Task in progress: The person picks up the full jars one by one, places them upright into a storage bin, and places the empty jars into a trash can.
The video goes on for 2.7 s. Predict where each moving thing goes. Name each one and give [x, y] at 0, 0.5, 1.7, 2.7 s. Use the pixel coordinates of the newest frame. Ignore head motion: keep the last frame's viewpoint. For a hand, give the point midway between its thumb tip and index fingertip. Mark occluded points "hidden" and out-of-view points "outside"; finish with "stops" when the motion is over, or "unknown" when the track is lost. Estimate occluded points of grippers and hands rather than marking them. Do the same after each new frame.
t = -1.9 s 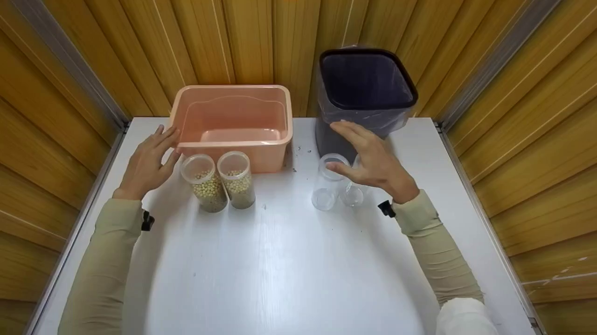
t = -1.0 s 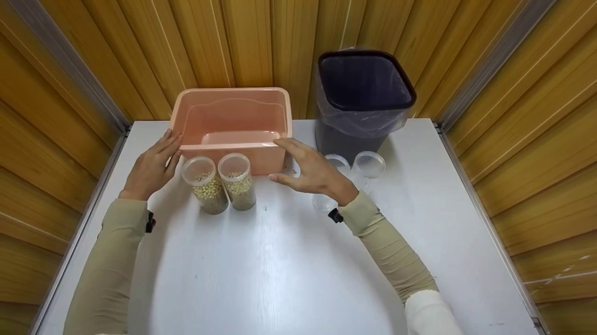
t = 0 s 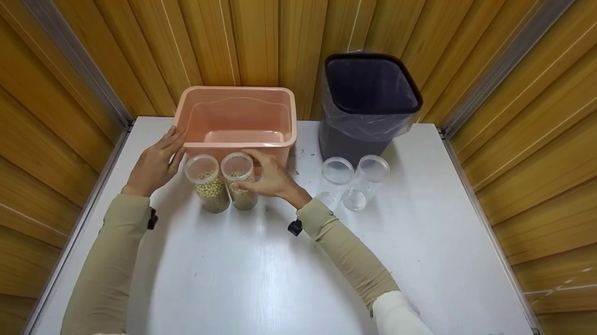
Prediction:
clear jar of beans: [241, 181] [243, 181] [247, 151] [251, 111]
right hand: [240, 172] [241, 171] [245, 136] [249, 90]

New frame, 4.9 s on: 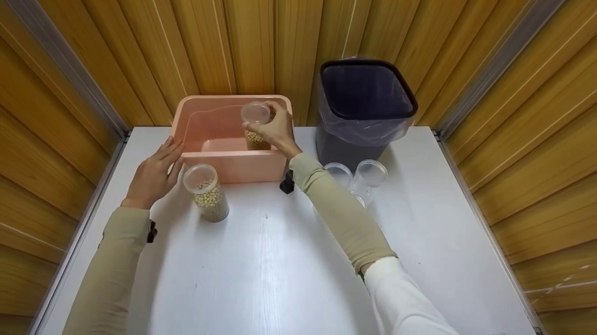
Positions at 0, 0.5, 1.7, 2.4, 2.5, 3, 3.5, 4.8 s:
right hand: [257, 117] [259, 119] [260, 124] [261, 124] [261, 124] [261, 124] [253, 117] [211, 170]

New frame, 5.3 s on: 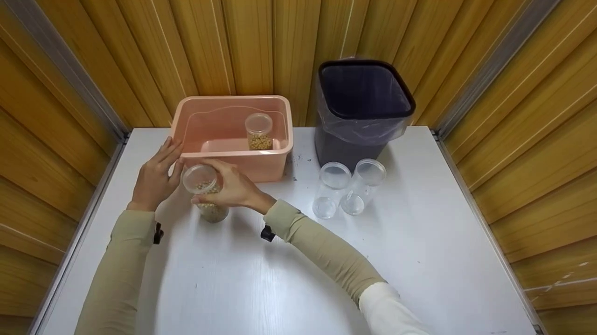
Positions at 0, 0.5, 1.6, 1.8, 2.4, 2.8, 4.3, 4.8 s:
clear jar of beans: [206, 194] [206, 193] [210, 194] [209, 190] [206, 164] [203, 144] [212, 114] [213, 127]
right hand: [198, 183] [198, 183] [201, 180] [202, 175] [200, 145] [195, 121] [205, 90] [209, 107]

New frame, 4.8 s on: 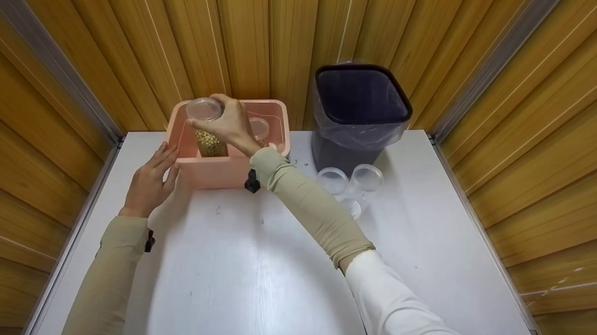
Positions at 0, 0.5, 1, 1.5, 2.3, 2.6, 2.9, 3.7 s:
clear jar of beans: [209, 132] [212, 140] [213, 142] stops
left hand: [184, 160] [183, 160] [184, 160] [183, 160] [183, 160] [183, 160] [183, 159] [201, 159]
right hand: [204, 112] [207, 127] [211, 132] [214, 134] [214, 130] [214, 129] [218, 127] [246, 123]

